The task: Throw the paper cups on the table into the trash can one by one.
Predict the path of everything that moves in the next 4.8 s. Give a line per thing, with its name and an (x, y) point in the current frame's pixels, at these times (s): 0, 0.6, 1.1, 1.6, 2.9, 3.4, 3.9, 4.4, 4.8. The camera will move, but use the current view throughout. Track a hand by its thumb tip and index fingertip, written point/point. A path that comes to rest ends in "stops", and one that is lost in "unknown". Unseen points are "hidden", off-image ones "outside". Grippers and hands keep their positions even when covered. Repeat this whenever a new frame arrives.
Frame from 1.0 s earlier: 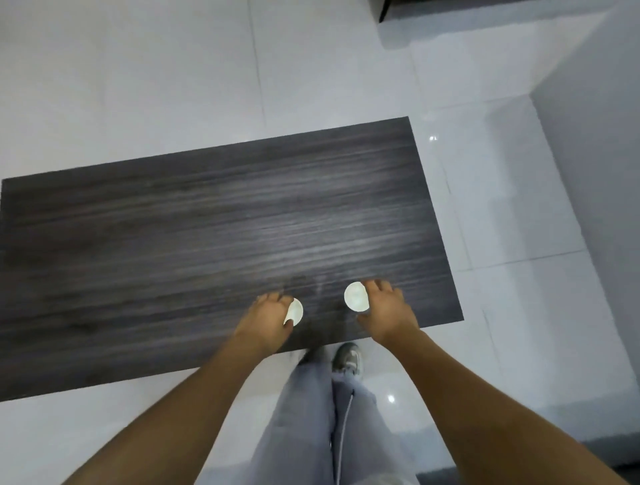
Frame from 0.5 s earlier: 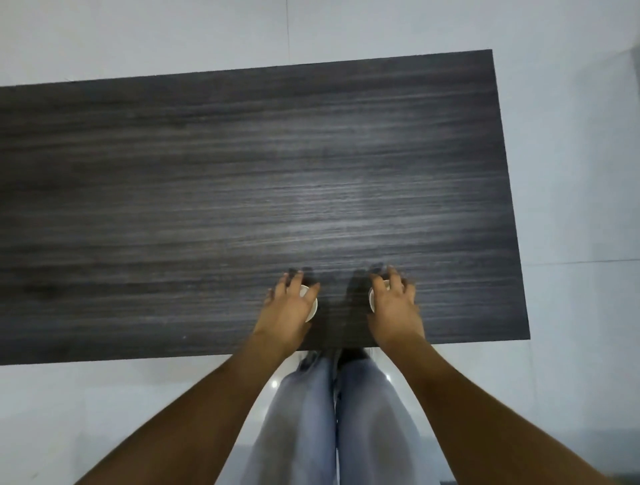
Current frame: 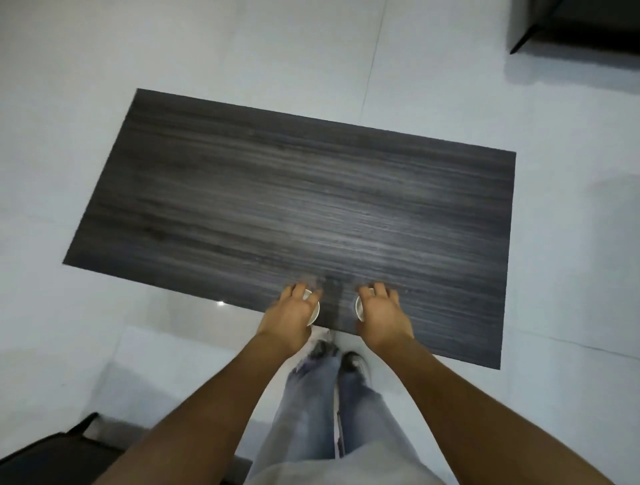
white paper cup: (309, 307) (79, 396) outside outside outside outside outside outside outside
white paper cup: (363, 307) (144, 338) outside outside outside outside outside outside outside
left hand: (309, 320)/(320, 281) (87, 412)/(82, 356) outside outside outside outside outside outside outside
right hand: (366, 321)/(360, 286) (150, 350)/(134, 310) outside outside outside outside outside outside outside

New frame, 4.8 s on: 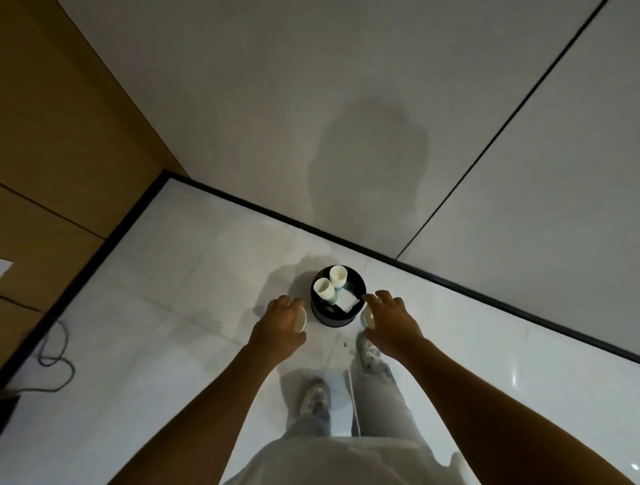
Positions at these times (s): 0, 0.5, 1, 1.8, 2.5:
white paper cup: (299, 319) (318, 262) (319, 266) (330, 286) (327, 277)
white paper cup: (368, 317) (360, 249) (345, 257) (335, 278) (337, 270)
left hand: (305, 330)/(302, 297) (326, 265)/(311, 246) (324, 267)/(313, 255) (335, 286)/(323, 275) (331, 276)/(318, 265)
right hand: (366, 328)/(364, 292) (361, 256)/(354, 235) (343, 262)/(341, 246) (336, 285)/(331, 270) (338, 273)/(334, 256)

